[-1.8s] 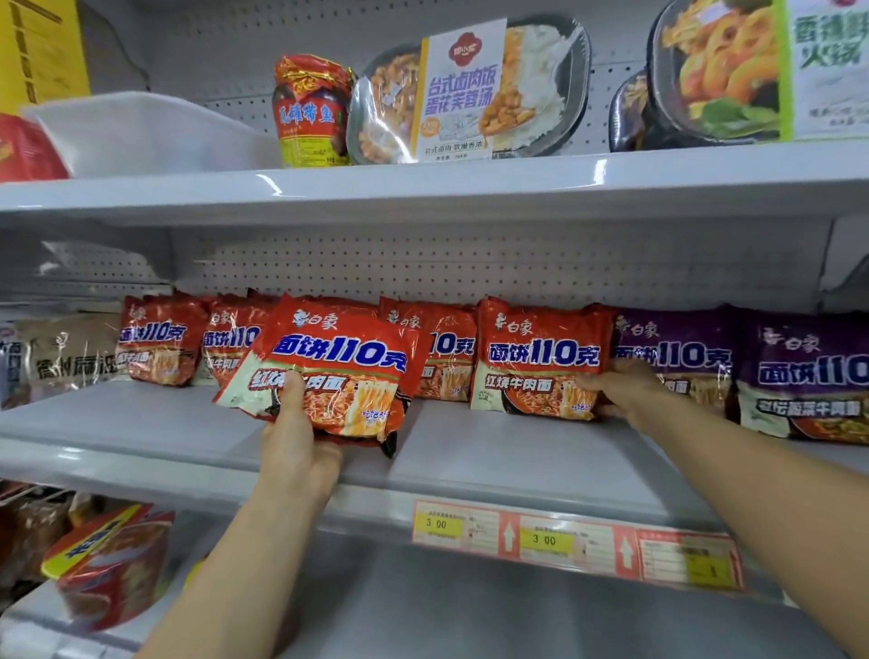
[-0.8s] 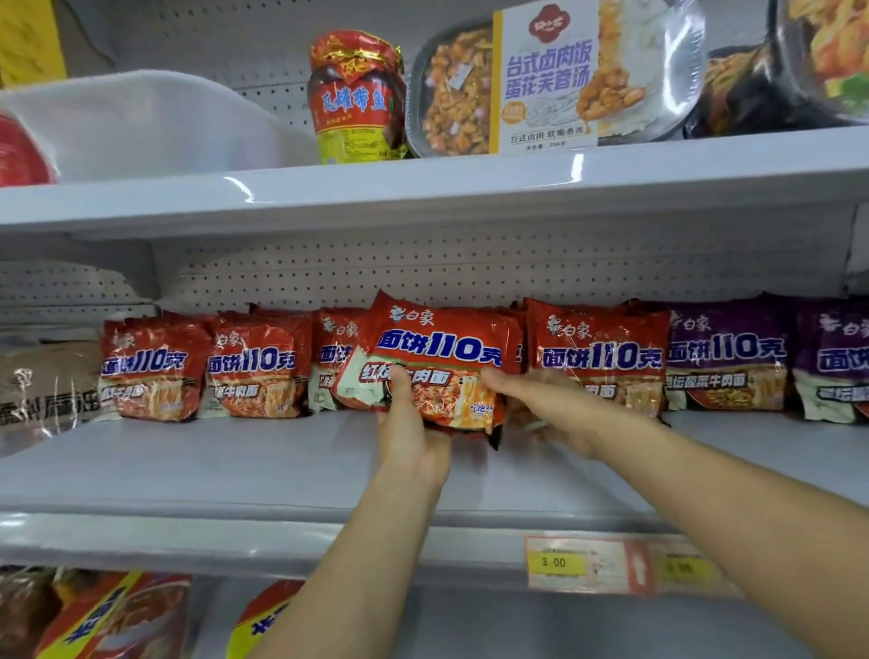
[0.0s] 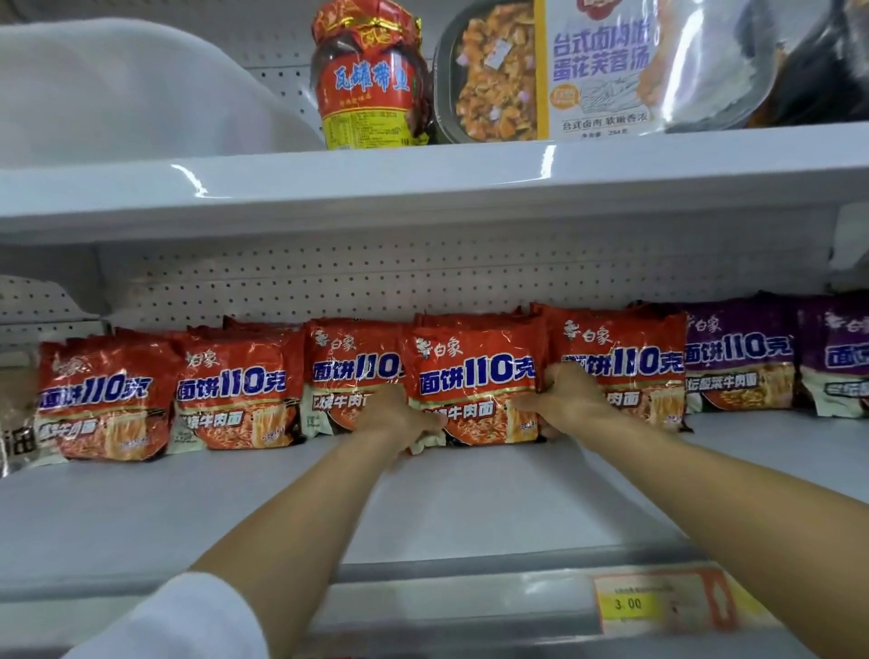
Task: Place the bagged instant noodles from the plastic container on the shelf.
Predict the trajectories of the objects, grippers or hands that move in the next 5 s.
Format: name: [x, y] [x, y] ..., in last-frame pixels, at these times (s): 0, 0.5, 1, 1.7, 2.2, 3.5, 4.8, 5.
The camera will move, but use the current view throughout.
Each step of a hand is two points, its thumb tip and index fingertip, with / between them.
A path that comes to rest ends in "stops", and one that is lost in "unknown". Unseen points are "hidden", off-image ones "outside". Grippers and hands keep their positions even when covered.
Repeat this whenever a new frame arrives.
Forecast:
red instant noodle bag: [478, 380] [478, 377] [499, 393] stops
left hand: [449, 422]/[427, 414] [451, 410]/[416, 400] [459, 394]/[452, 408] outside outside outside outside outside
right hand: [509, 399]/[523, 393] [508, 395]/[534, 376] [548, 387]/[562, 392] outside outside outside outside outside

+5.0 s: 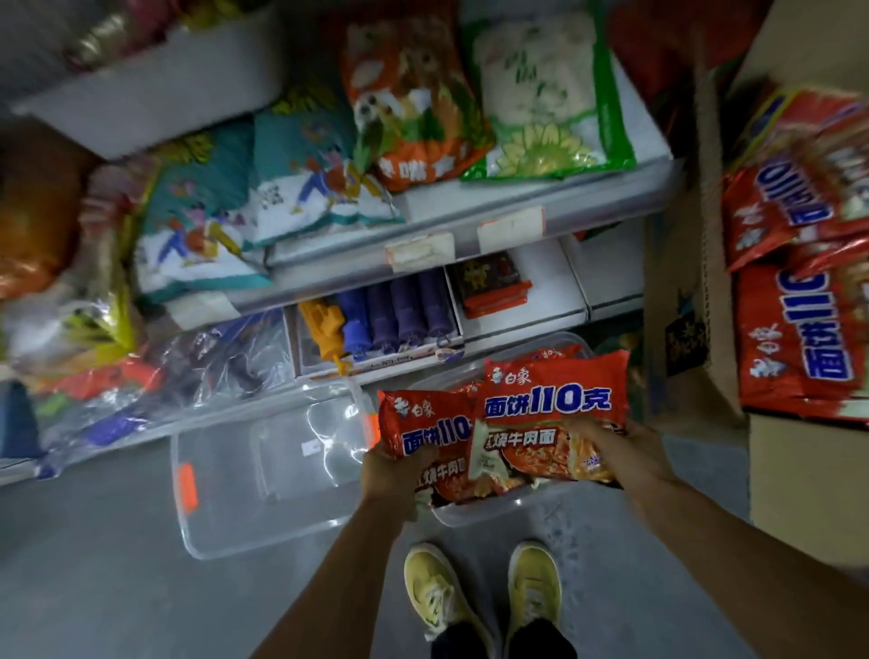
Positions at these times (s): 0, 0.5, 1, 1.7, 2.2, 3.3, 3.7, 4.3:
red instant noodle bag: [550, 419] [492, 336] hidden hidden hidden hidden hidden hidden
red instant noodle bag: [432, 442] [243, 423] hidden hidden hidden hidden hidden hidden
left hand: [440, 452]/[424, 440] [340, 433]/[336, 402] unknown
right hand: [563, 422]/[579, 402] [540, 357]/[544, 327] unknown

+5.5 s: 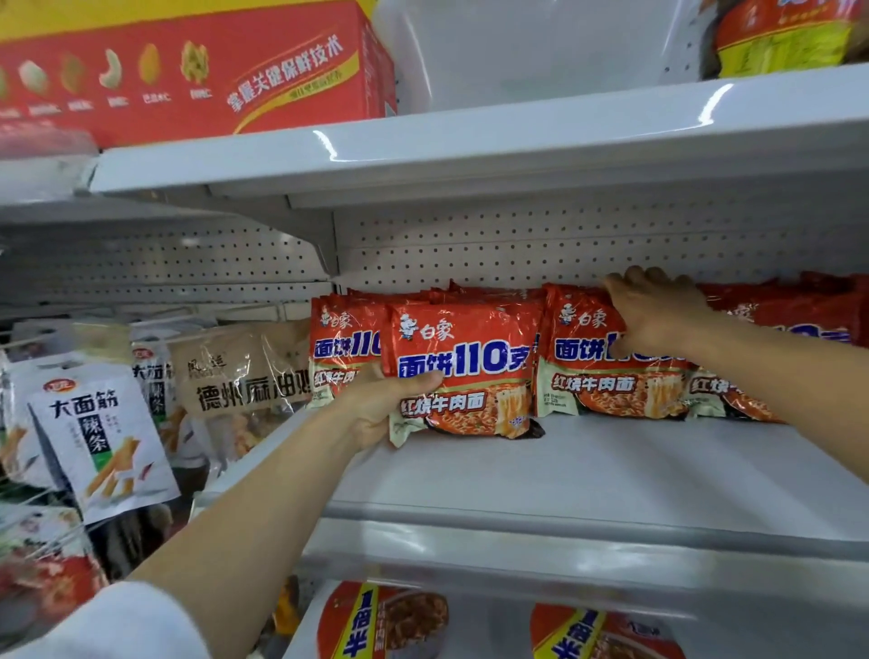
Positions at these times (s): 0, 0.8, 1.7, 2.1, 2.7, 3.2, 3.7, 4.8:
red instant noodle bag: [464, 370] [487, 359] [474, 354] stops
left hand: [447, 383]/[436, 365] [468, 363]/[443, 323] [598, 436]/[588, 421] outside outside outside outside outside
right hand: [610, 357]/[609, 279] [595, 380]/[586, 301] [729, 441]/[703, 413] outside outside outside outside outside

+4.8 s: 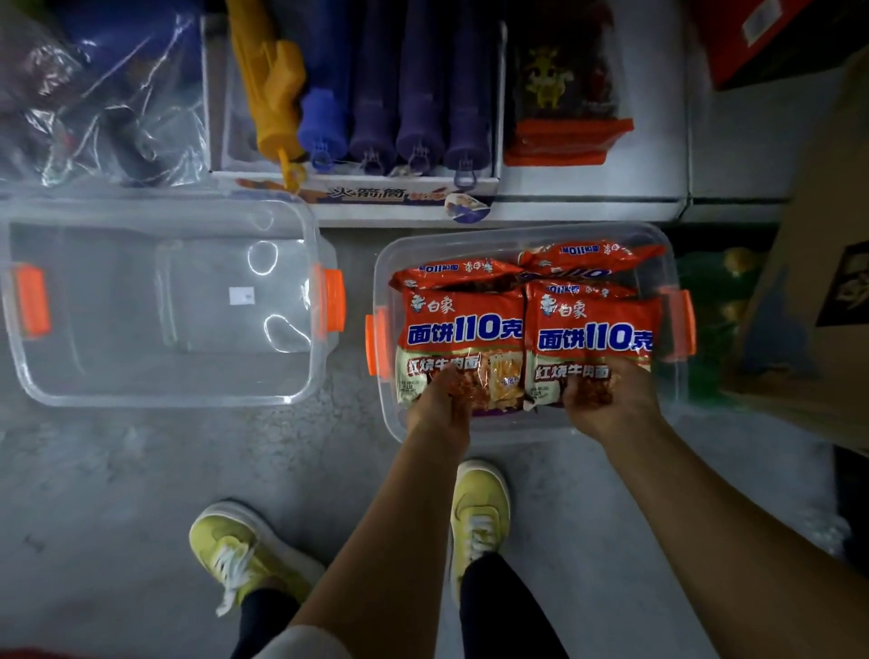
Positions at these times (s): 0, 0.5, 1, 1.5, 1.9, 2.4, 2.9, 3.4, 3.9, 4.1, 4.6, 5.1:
red instant noodle bag: [592, 347] [595, 333] [582, 327] [339, 154] hidden hidden hidden hidden hidden hidden hidden hidden
red instant noodle bag: [462, 347] [458, 338] [419, 350] [124, 279] hidden hidden hidden hidden hidden hidden hidden hidden
left hand: [465, 369]/[461, 376] [466, 351]/[458, 358] [436, 386]/[417, 372] [193, 324]/[239, 317] unknown
right hand: [589, 349]/[584, 354] [585, 344]/[580, 357] [582, 361]/[572, 369] [354, 299]/[402, 302] unknown

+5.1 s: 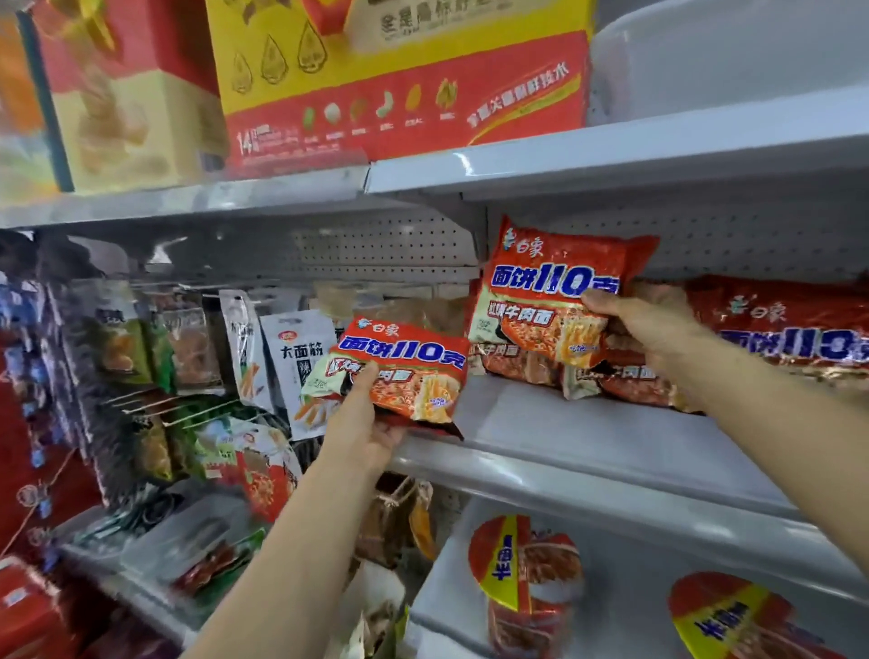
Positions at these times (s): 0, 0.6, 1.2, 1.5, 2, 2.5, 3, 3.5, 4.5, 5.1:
red instant noodle bag: [554, 292] [476, 325] [484, 321] [486, 316] [632, 335] [632, 335] [632, 335] [632, 335] [632, 335] hidden
red instant noodle bag: [394, 371] [406, 359] [429, 354] [438, 351] [515, 324] [796, 322] [837, 361] [812, 358] outside hidden
left hand: [389, 362]/[389, 371] [396, 350]/[398, 356] [418, 347]/[418, 353] [429, 345]/[428, 350] [510, 328]/[502, 324] [739, 388]/[722, 368] [719, 421]/[706, 369] [727, 424]/[716, 370] outside outside
right hand: [577, 296]/[589, 292] [513, 333]/[552, 321] [522, 384]/[512, 315] [520, 385]/[520, 317] [562, 320]/[563, 344] [856, 356]/[846, 355] outside [850, 379]/outside outside unknown

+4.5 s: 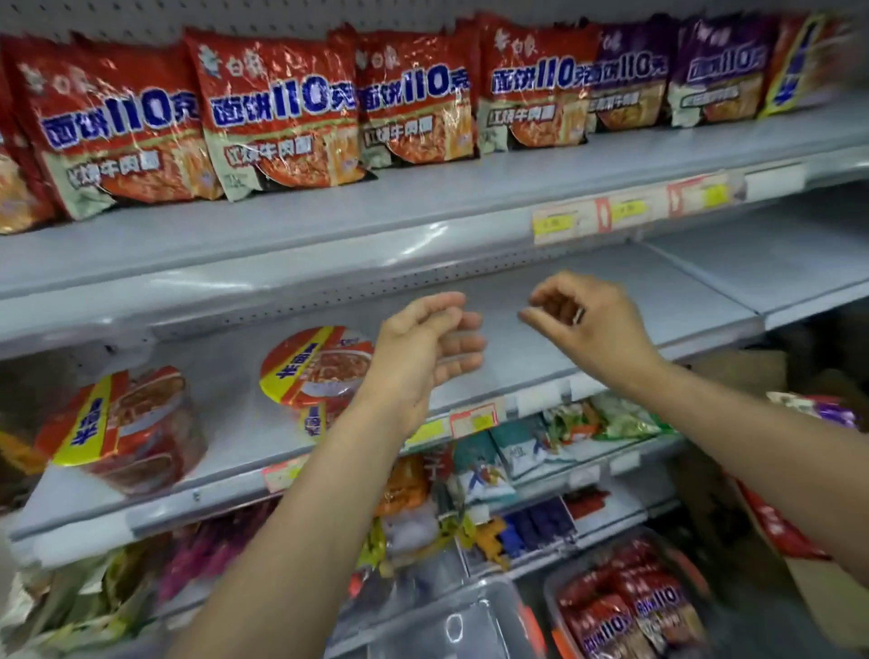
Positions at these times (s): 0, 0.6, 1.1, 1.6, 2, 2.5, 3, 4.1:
red instant noodle bag: [660, 606] [660, 606] [660, 606] [660, 606] [660, 606] [667, 605] [660, 595] [685, 570]
red instant noodle bag: [606, 632] [606, 632] [606, 632] [606, 632] [606, 632] [615, 650] [621, 648] [636, 587]
left hand: [456, 314]/[466, 301] [614, 449]/[621, 445] [658, 542]/[663, 546] [638, 620]/[642, 620] [607, 620]/[610, 618] [600, 647]/[584, 621] [619, 648]/[590, 623] [646, 579]/[630, 575]
right hand: [519, 312]/[531, 307] [693, 444]/[703, 447] [724, 559]/[725, 559] [698, 658]/outside [660, 638]/[659, 637] [663, 620]/[663, 623] [668, 607]/[667, 618] [705, 581]/[700, 591]

